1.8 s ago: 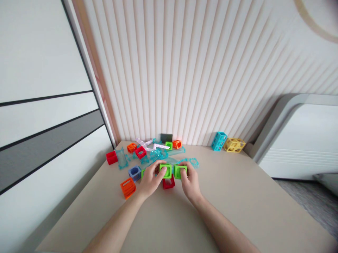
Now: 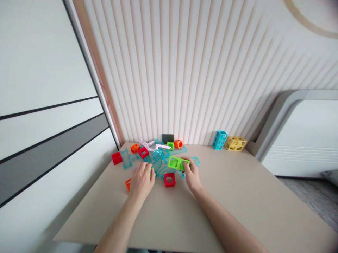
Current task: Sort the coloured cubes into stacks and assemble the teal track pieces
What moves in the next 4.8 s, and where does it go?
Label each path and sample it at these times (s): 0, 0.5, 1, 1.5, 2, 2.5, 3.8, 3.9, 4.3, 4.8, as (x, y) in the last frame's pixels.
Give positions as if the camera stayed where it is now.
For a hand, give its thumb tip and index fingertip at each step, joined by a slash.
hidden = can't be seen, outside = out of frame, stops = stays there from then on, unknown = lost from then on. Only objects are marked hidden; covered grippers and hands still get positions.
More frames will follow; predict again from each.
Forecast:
green cube: (174, 162) (174, 163) (173, 164) (172, 165) (172, 165) (178, 160) (176, 155) (176, 155) (172, 156) (173, 158)
green cube: (149, 172) (151, 173) (152, 169) (153, 169) (154, 170) (152, 167) (169, 163) (169, 163) (165, 166) (166, 166)
left hand: (152, 168)/(153, 168) (155, 175)/(151, 173) (158, 171)/(152, 164) (152, 173)/(157, 168) (155, 171)/(155, 168) (151, 165)/(151, 164) (169, 164)/(168, 156) (169, 164)/(168, 156) (166, 160)/(165, 156) (167, 163)/(167, 157)

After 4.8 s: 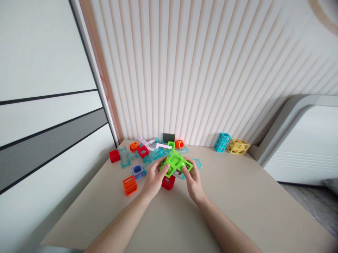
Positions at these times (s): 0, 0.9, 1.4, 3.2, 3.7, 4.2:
green cube: (175, 159) (174, 160) (159, 155) hidden hidden hidden
green cube: (185, 167) (185, 168) (171, 157) hidden hidden hidden
green cube: (168, 168) (168, 170) (158, 168) hidden hidden hidden
green cube: (171, 145) (171, 145) (171, 145) (178, 145) (180, 142) (180, 138)
left hand: (169, 164)/(168, 157) (167, 162)/(169, 159) (160, 157)/(158, 154) unknown
right hand: (184, 167)/(184, 160) (183, 167)/(183, 161) (185, 160)/(183, 153) (181, 144)/(179, 143) (184, 141)/(184, 141) (184, 139)/(184, 138)

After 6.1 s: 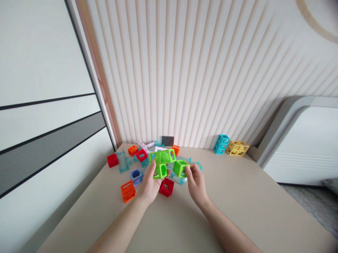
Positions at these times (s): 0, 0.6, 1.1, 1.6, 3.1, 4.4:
green cube: (159, 157) (163, 160) (166, 161) stops
green cube: (170, 156) (175, 159) (178, 161) (178, 161) (175, 163) (178, 162)
green cube: (160, 171) (165, 173) (167, 175) (167, 176) stops
green cube: (181, 169) (180, 172) (179, 175) stops
left hand: (155, 161)/(160, 159) (167, 166)/(165, 160) (168, 167)/(167, 161) (170, 169)/(167, 161) (171, 172)/(164, 160) (161, 163)/(170, 162)
right hand: (186, 166)/(185, 170) (184, 168)/(185, 170) (183, 169)/(184, 172) (182, 170)/(183, 172) (180, 173)/(180, 165) (184, 172)/(181, 167)

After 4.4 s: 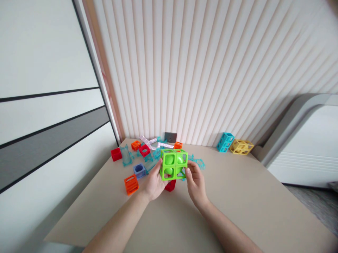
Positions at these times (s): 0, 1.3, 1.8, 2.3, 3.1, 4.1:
green cube: (168, 158) (159, 160) (163, 163) (176, 167) (176, 161) (195, 147)
green cube: (181, 158) (174, 159) (175, 158) (179, 158) (181, 161) (201, 151)
green cube: (168, 173) (159, 177) (165, 181) (173, 180) (173, 178) (187, 154)
green cube: (181, 172) (174, 175) (177, 173) (179, 176) (181, 177) (191, 159)
left hand: (164, 158)/(173, 157) (152, 160)/(169, 160) (157, 167)/(167, 157) (174, 180)/(171, 154) (176, 189)/(172, 156) (172, 172)/(175, 161)
right hand: (186, 168)/(184, 164) (183, 174)/(180, 167) (182, 178)/(182, 161) (174, 187)/(184, 158) (177, 190)/(190, 158) (187, 164)/(211, 150)

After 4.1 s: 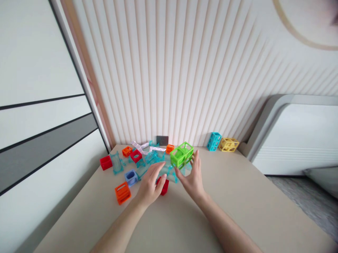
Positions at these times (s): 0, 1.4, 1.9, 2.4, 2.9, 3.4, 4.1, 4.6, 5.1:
green cube: (183, 148) (239, 149) (238, 150) (234, 151) stops
green cube: (188, 152) (244, 152) stops
green cube: (176, 156) (232, 152) (232, 153) stops
green cube: (180, 160) (238, 156) stops
red cube: (163, 186) (163, 186) (163, 186) (163, 186) (163, 186) (168, 181) (173, 175) (175, 176) (173, 179)
left hand: (163, 175)/(166, 164) (167, 178)/(171, 177) (166, 176)/(170, 175) (163, 174)/(167, 171) (163, 174)/(168, 171) (166, 176)/(170, 169) (172, 183)/(171, 165) (144, 156)/(143, 148) (137, 158)/(136, 149)
right hand: (179, 166)/(199, 150) (229, 156)/(250, 154) (231, 157)/(249, 153) (197, 165)/(192, 163) (164, 196)/(162, 183) (171, 182)/(169, 181) (177, 172)/(174, 174) (180, 173)/(177, 172) (179, 175)/(175, 176)

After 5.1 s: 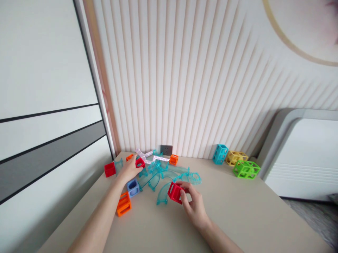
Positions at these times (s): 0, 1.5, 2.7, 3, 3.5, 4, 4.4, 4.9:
red cube: (176, 193) (180, 185) (184, 184) (180, 182) (180, 180) stops
red cube: (140, 163) (157, 164) (176, 196) (175, 195) (173, 190) (174, 191) stops
left hand: (140, 167)/(139, 157) (157, 168)/(152, 155) (175, 185)/(183, 188) (171, 183)/(181, 185) (177, 188)/(176, 177) stops
right hand: (182, 190)/(178, 190) (187, 185)/(183, 183) (193, 184)/(187, 183) (189, 183)/(185, 177) (181, 189)/(179, 179) (181, 189)/(176, 183) (183, 186)/(177, 181) (183, 186)/(177, 181)

